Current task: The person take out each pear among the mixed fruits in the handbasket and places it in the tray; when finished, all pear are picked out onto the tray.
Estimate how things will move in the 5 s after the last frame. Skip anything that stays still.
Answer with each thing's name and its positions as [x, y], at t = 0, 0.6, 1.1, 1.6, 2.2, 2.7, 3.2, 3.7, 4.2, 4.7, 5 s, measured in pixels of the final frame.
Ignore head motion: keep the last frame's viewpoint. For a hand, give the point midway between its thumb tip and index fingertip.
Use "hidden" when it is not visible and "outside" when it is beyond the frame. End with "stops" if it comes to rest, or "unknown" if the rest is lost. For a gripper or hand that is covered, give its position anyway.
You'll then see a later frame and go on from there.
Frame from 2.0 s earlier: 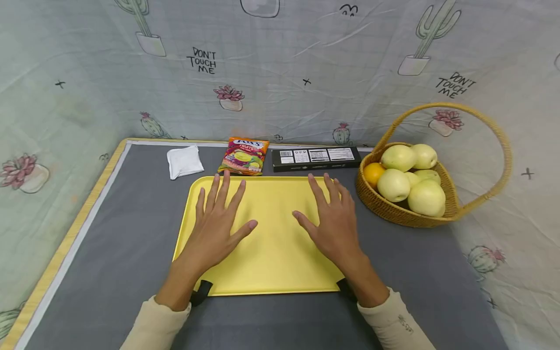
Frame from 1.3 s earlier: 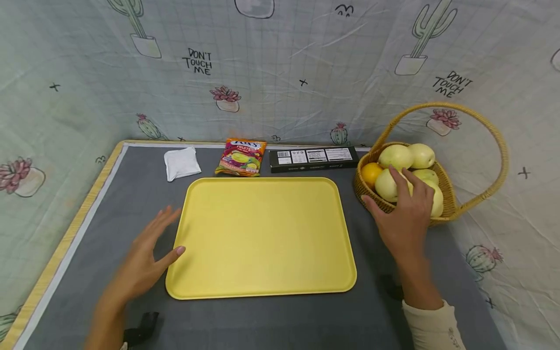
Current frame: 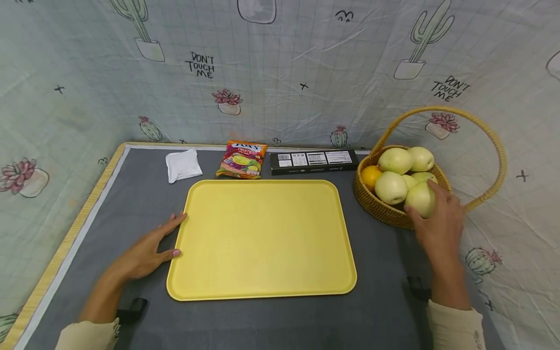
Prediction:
pale yellow-green pear: [421, 199] [424, 183] [359, 166] [303, 165] [260, 171] [236, 176] [218, 181] [209, 188] stops
right hand: [420, 194] [420, 178] [354, 165] [294, 166] [253, 174] [227, 179] [211, 183] [202, 188] [199, 188] [199, 185] [201, 182]

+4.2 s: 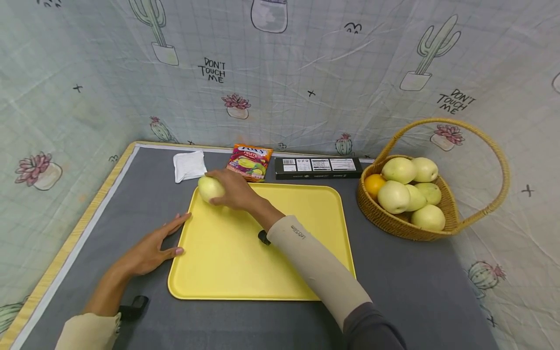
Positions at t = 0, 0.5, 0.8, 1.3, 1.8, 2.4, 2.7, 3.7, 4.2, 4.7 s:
right hand: [205, 188] [205, 185] [207, 182] [229, 180] [264, 179] [318, 178] [341, 178] [391, 188] [389, 192] [390, 186]

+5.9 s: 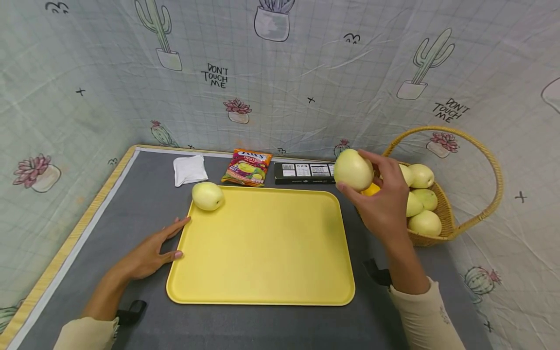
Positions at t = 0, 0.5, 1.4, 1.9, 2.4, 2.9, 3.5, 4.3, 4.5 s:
pale yellow-green pear: [353, 170] [320, 169] [270, 177] [253, 186] [247, 191] [247, 193] [248, 190] stops
right hand: [348, 168] [314, 167] [262, 179] [244, 187] [240, 193] [240, 194] [241, 191] [271, 174] [292, 171]

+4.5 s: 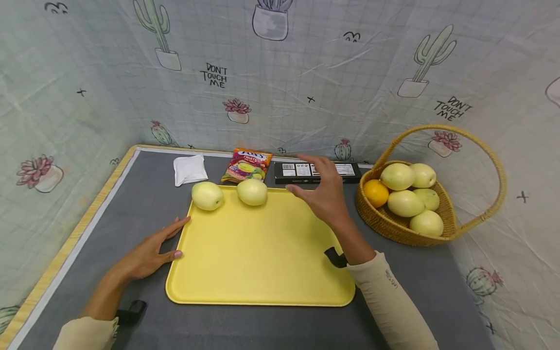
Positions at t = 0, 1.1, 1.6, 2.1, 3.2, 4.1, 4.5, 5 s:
pale yellow-green pear: [397, 176] [397, 176] [397, 176] [395, 176] [370, 176] [321, 185] [304, 189] [290, 194]
right hand: [290, 171] [381, 167] [393, 167] [391, 168] [365, 170] [314, 182] [297, 187] [283, 193]

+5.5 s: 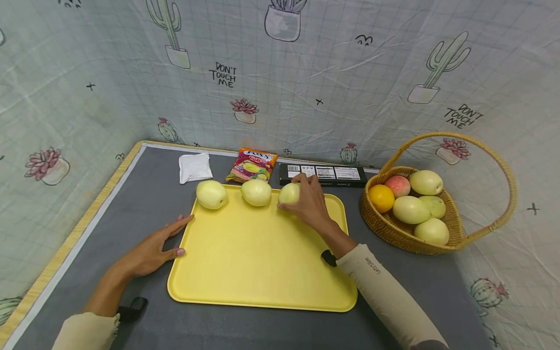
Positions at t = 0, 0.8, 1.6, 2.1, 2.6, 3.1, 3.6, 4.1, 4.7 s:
right hand: [284, 194] [290, 195] [309, 191] [345, 187] [384, 193] [407, 200] [407, 204] [408, 204] [407, 199]

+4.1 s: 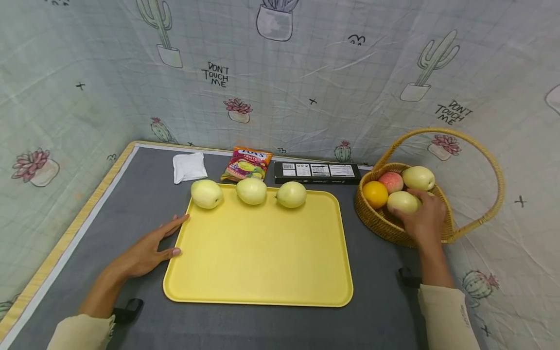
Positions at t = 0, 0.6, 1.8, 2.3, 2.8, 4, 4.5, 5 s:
pale yellow-green pear: [404, 204] [402, 198] [349, 193] [330, 197] [325, 199] stops
right hand: [401, 200] [401, 195] [348, 191] [327, 196] [324, 197] [327, 188] [354, 177] [382, 172]

